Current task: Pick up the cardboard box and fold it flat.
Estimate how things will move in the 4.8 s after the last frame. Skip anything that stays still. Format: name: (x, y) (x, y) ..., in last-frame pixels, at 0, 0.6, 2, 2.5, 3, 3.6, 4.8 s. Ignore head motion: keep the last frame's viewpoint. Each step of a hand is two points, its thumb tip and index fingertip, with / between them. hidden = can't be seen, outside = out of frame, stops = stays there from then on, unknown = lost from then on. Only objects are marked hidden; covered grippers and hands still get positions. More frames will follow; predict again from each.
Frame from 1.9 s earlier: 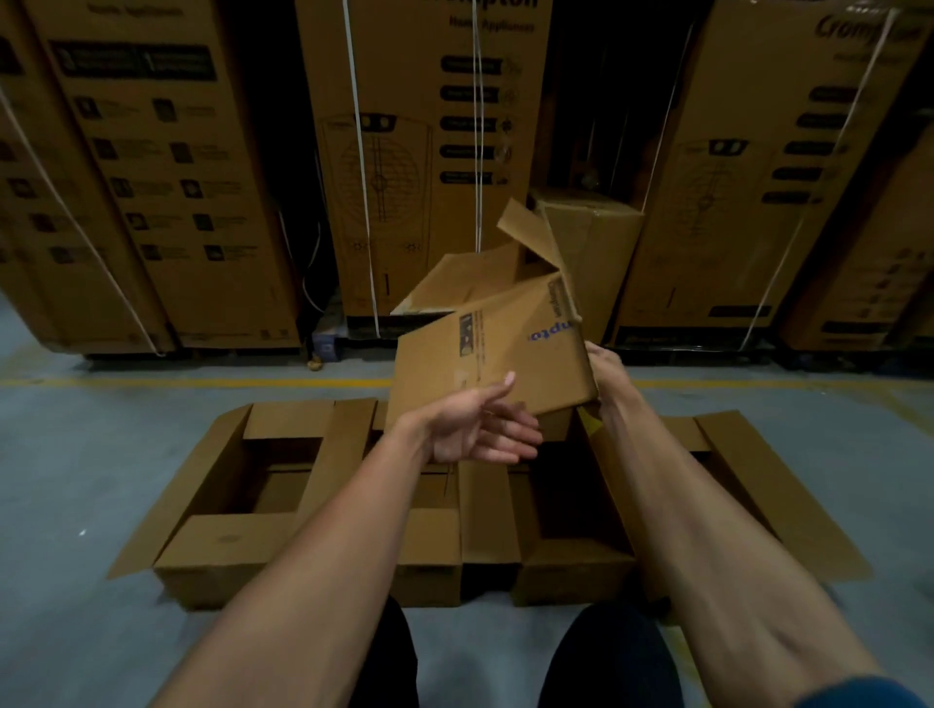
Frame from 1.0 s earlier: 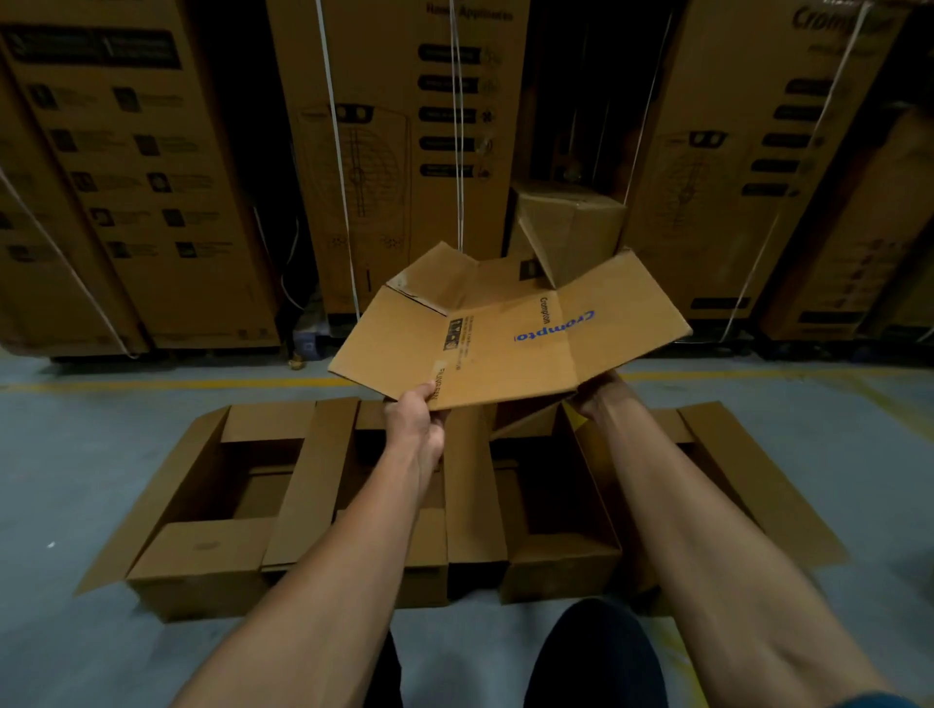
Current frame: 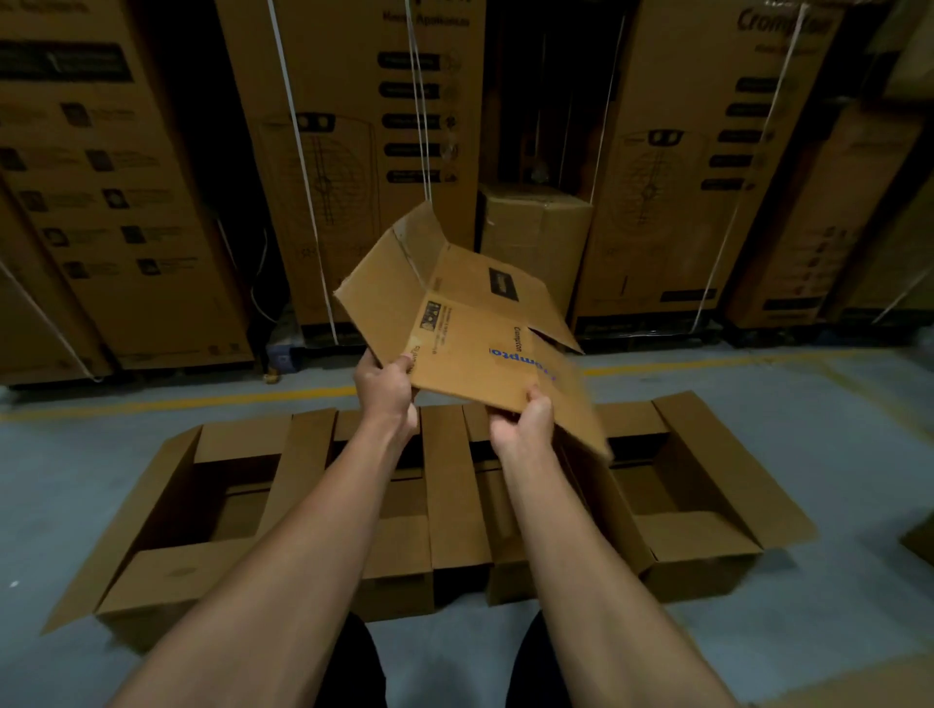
brown cardboard box with blue Crompton logo: (474, 321) (568, 340) outside outside outside outside (804, 691)
left hand: (410, 354)/(400, 338) (485, 386)/(474, 368) outside/(840, 703) unknown
right hand: (523, 378)/(525, 382) (603, 413)/(629, 403) outside unknown

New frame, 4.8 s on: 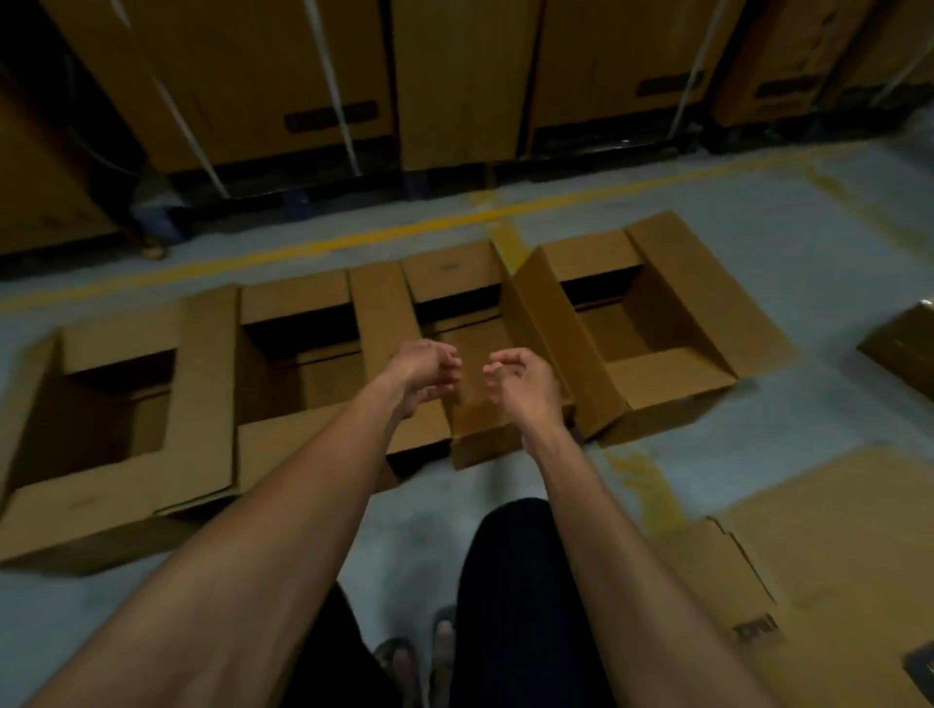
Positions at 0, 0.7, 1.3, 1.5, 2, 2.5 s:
brown cardboard box with black Crompton label: (109, 431) (109, 431) (109, 431) (106, 433) (114, 437) (76, 485)
left hand: (446, 361)/(457, 355) (192, 436)/(198, 430) (145, 490)/(134, 480) (123, 510)/(85, 511) (127, 510)/(125, 523) (116, 578)/(112, 593)
right hand: (498, 366)/(490, 360) (213, 412)/(218, 403) (184, 444)/(179, 434) (186, 443)/(181, 433) (171, 470)/(163, 458) (128, 581)/(106, 570)

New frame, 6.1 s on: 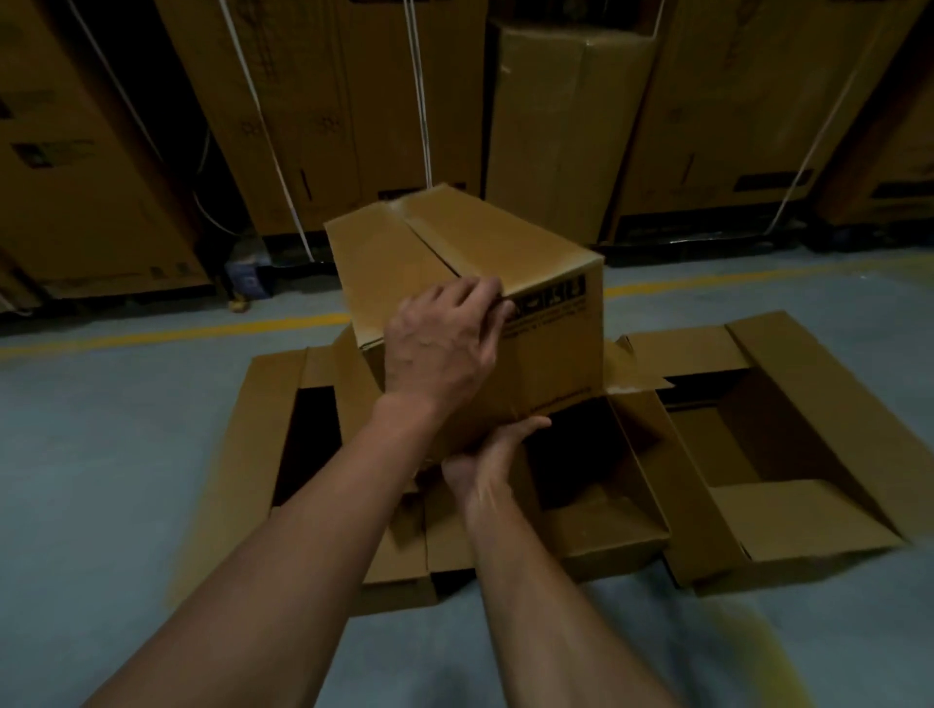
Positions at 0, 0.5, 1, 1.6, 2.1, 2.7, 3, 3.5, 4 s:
brown cardboard box with black Crompton label: (467, 314) (458, 372) (439, 390) (418, 410) (423, 412) (462, 400) (447, 406) (412, 396) (412, 416)
left hand: (505, 301)/(488, 292) (477, 432)/(486, 415) (442, 463)/(452, 449) (383, 452)/(366, 430) (423, 463)/(387, 420) (449, 483)/(398, 424) (399, 433)/(374, 397) (270, 473)/(266, 453) (248, 430)/(306, 456)

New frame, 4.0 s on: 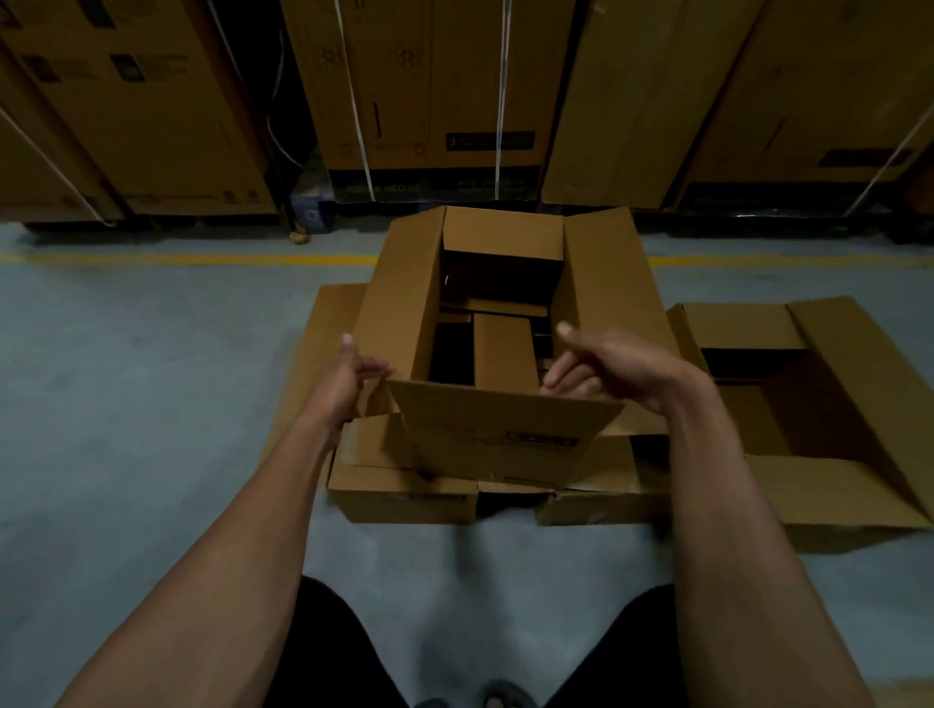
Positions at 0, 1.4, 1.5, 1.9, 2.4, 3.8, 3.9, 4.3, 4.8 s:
brown cardboard box with black Crompton label: (496, 343) (494, 392) (495, 391) (500, 391) (502, 379) (489, 396) (488, 373) (477, 335) (504, 287)
left hand: (350, 339)/(393, 370) (489, 403)/(480, 379) (491, 382)/(480, 354) (511, 322)/(495, 274) (509, 274)/(508, 215) (415, 400)/(392, 347) (411, 381)/(383, 329) (378, 316)/(367, 266) (434, 149)/(454, 178)
right hand: (563, 327)/(551, 379) (553, 375)/(559, 338) (555, 370)/(561, 334) (559, 366)/(555, 334) (560, 364)/(552, 330) (584, 394)/(590, 360) (585, 381)/(583, 348) (592, 341)/(589, 307) (577, 338)/(570, 301)

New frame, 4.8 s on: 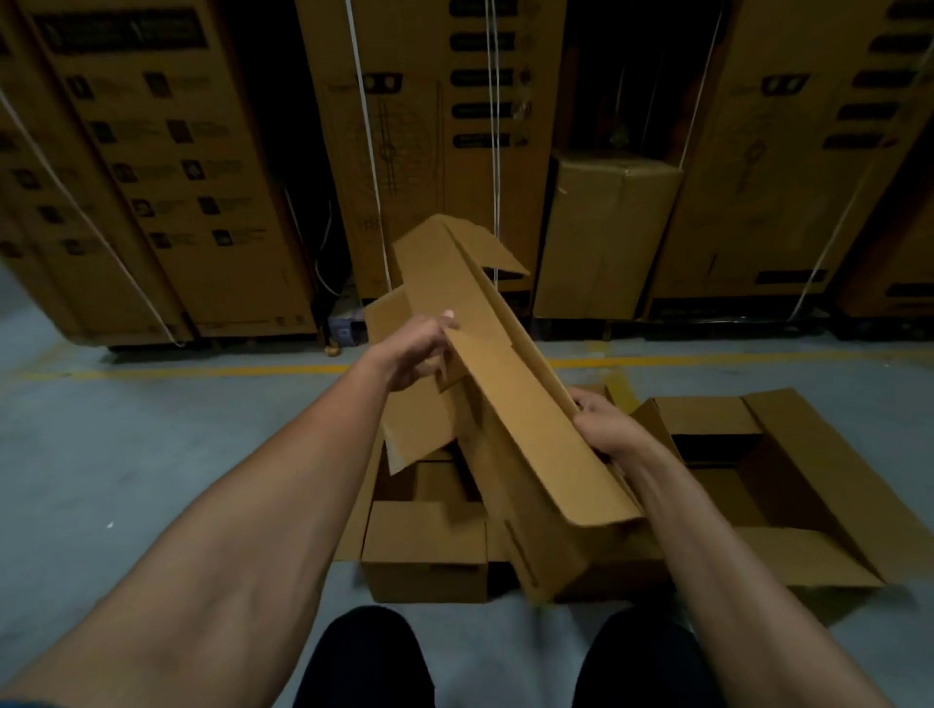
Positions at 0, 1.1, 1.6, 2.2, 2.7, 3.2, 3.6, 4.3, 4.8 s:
brown cardboard box with black Crompton label: (496, 394) (570, 301) (552, 329) (524, 325) (508, 315) (536, 319) (666, 361) outside outside
left hand: (454, 319)/(465, 334) (509, 385)/(530, 394) (474, 396)/(488, 393) (462, 389)/(458, 385) (440, 359)/(435, 358) (469, 375)/(467, 367) (580, 411)/(583, 405) (866, 594)/(858, 592) outside
right hand: (541, 423)/(536, 401) (643, 317)/(632, 327) (620, 343)/(615, 361) (617, 354)/(608, 375) (556, 409)/(540, 463) (627, 386)/(643, 382) (758, 464)/(782, 460) outside outside

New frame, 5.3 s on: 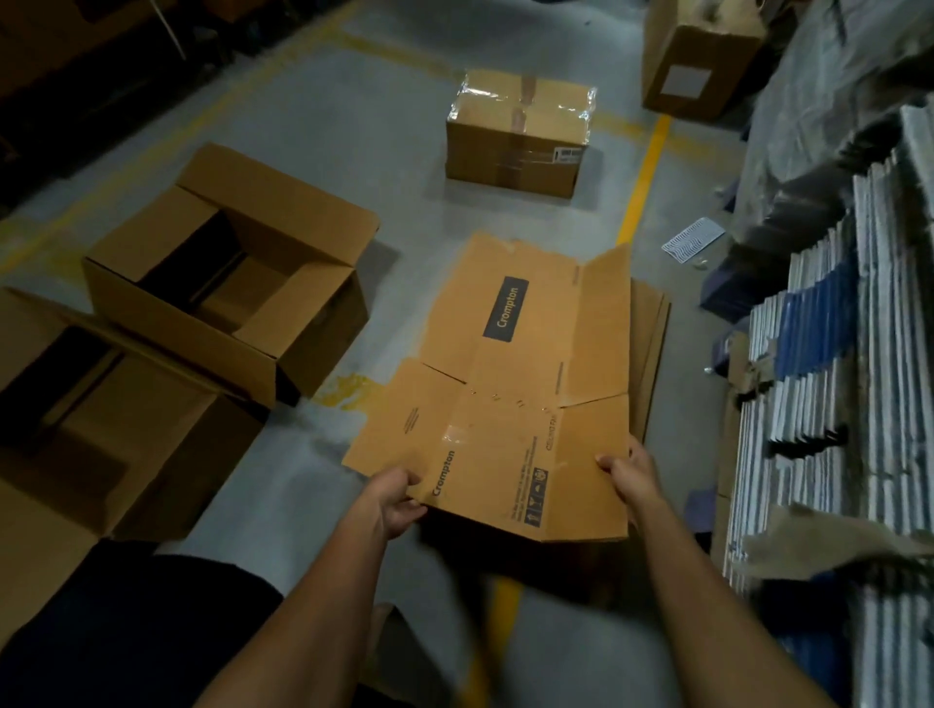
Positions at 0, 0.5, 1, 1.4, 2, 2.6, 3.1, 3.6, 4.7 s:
open brown cardboard box: (32, 555) (32, 555) (32, 555) (32, 555) (32, 555) outside outside outside outside
left hand: (416, 487)/(423, 482) (423, 488)/(431, 481) (404, 466)/(413, 463) (256, 402)/(273, 389) outside outside outside outside outside
right hand: (601, 454)/(609, 436) (601, 483)/(609, 466) (511, 440)/(507, 437) (320, 392)/(309, 392) outside outside outside outside outside

